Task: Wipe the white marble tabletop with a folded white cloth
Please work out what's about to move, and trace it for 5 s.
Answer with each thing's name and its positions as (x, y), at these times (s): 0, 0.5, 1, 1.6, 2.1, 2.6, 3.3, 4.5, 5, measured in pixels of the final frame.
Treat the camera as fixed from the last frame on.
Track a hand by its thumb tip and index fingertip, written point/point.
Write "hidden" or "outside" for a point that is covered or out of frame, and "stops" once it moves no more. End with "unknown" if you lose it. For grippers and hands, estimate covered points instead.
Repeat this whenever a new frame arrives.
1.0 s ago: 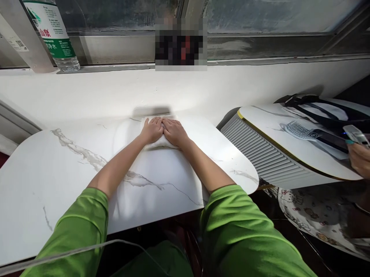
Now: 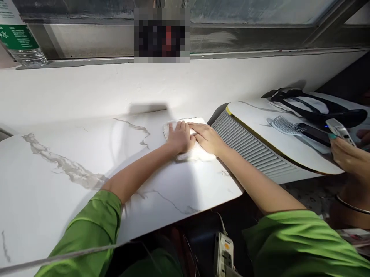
folded white cloth: (191, 141) (173, 122) (173, 153) (156, 159) (142, 131) (132, 173) (112, 150) (89, 211) (77, 147)
left hand: (193, 135)/(187, 125) (175, 115)/(173, 108) (176, 148)/(174, 135) (157, 148)/(156, 138) (138, 123)/(139, 117) (130, 165)/(133, 151) (108, 144)/(112, 134) (83, 202)/(90, 180) (71, 142)/(77, 134)
right hand: (195, 134)/(184, 126) (178, 116)/(171, 110) (178, 149)/(172, 137) (161, 152)/(154, 141) (143, 125)/(138, 119) (134, 168)/(133, 153) (112, 145)/(110, 137) (88, 204)/(88, 181) (73, 144)/(74, 138)

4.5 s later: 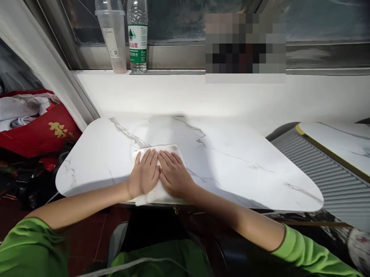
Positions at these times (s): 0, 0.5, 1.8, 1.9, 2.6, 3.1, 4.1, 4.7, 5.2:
folded white cloth: (158, 175) (142, 130) (97, 152) (99, 142) (114, 133) (131, 181) (149, 134) (175, 174) (175, 135)
left hand: (157, 166)/(158, 154) (140, 125)/(143, 120) (94, 147)/(98, 138) (99, 138)/(102, 131) (113, 128)/(116, 122) (131, 174)/(132, 159) (148, 131)/(150, 124) (175, 165)/(178, 152) (174, 129)/(175, 122)
right hand: (159, 169)/(157, 155) (143, 127)/(141, 123) (94, 150)/(97, 139) (99, 140)/(101, 132) (114, 129)/(115, 124) (133, 177)/(129, 161) (151, 132)/(149, 125) (177, 169)/(172, 154) (176, 131)/(173, 123)

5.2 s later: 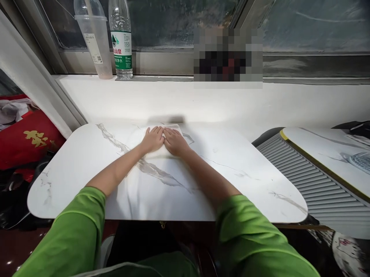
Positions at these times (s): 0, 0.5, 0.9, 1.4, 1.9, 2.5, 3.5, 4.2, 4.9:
folded white cloth: (164, 142) (164, 136) (179, 167) (195, 178) (188, 137) (232, 183) (217, 134) (220, 185) (194, 138)
left hand: (162, 136)/(164, 128) (163, 131)/(165, 124) (180, 160)/(179, 148) (197, 170)/(196, 156) (189, 129)/(190, 124) (240, 177)/(229, 159) (220, 125)/(215, 119) (229, 178)/(222, 161) (195, 131)/(193, 124)
right hand: (165, 138)/(163, 130) (167, 133)/(164, 126) (183, 163)/(178, 151) (200, 172)/(192, 159) (192, 132)/(189, 125) (240, 178)/(227, 161) (222, 127)/(214, 120) (230, 182)/(221, 164) (197, 133)/(192, 126)

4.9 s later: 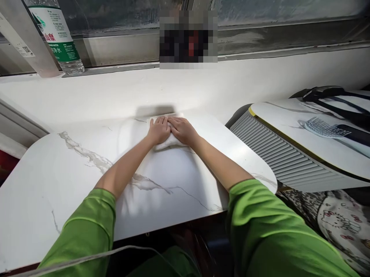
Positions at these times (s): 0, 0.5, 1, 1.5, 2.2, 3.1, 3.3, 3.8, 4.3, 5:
folded white cloth: (169, 132) (166, 141) (159, 189) (144, 137) (146, 156) (122, 140) (122, 138) (123, 167) (107, 174) (99, 150)
left hand: (168, 125)/(167, 118) (164, 133)/(163, 125) (158, 183)/(158, 164) (141, 132)/(142, 125) (142, 152)/(142, 141) (118, 135)/(121, 129) (118, 134)/(120, 128) (118, 162)/(121, 151) (102, 169)/(107, 156) (94, 145)/(99, 136)
right hand: (171, 127)/(165, 120) (168, 136)/(162, 126) (162, 186)/(154, 168) (144, 133)/(141, 126) (145, 153)/(141, 142) (121, 137)/(118, 132) (121, 135)/(118, 132) (120, 166)/(119, 155) (105, 171)/(104, 165) (96, 147)/(96, 138)

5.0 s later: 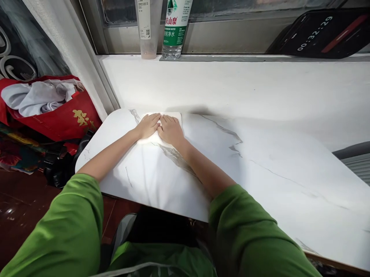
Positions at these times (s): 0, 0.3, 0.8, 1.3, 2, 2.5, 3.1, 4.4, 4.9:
folded white cloth: (160, 129) (136, 156) (115, 147) (129, 121) (144, 179) (161, 122) (177, 157) (212, 146) (232, 188)
left hand: (159, 124)/(162, 117) (134, 151)/(138, 139) (113, 140)/(120, 131) (128, 116)/(133, 111) (143, 174)/(148, 156) (160, 117)/(163, 110) (176, 152)/(178, 139) (213, 140)/(215, 130) (238, 180)/(236, 163)
right hand: (161, 126)/(160, 118) (134, 156)/(136, 141) (113, 144)/(117, 133) (127, 119)/(130, 112) (143, 177)/(145, 159) (162, 120)/(160, 114) (178, 156)/(176, 142) (215, 144)/(209, 132) (242, 185)/(231, 163)

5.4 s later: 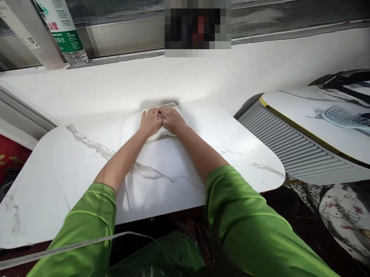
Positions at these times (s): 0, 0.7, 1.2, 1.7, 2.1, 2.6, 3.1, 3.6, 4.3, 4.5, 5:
folded white cloth: (160, 122) (205, 171) (187, 133) (179, 123) (222, 157) (222, 141) (199, 115) (201, 142) (188, 137) (180, 124) (177, 127)
left hand: (158, 115)/(160, 112) (211, 167)/(202, 148) (186, 125)/(185, 117) (179, 117)/(177, 110) (224, 152)/(217, 137) (222, 135)/(219, 124) (199, 107)/(197, 101) (201, 137)/(198, 126) (188, 130)/(187, 122) (180, 117)/(181, 111) (176, 119)/(175, 113)
right hand: (163, 117)/(157, 116) (212, 169)/(198, 152) (188, 128)/(179, 124) (182, 120)/(174, 114) (224, 154)/(214, 142) (225, 136)/(215, 129) (201, 111)/(194, 105) (204, 140)/(194, 129) (191, 135)/(182, 127) (183, 120)/(176, 117) (179, 122)/(172, 118)

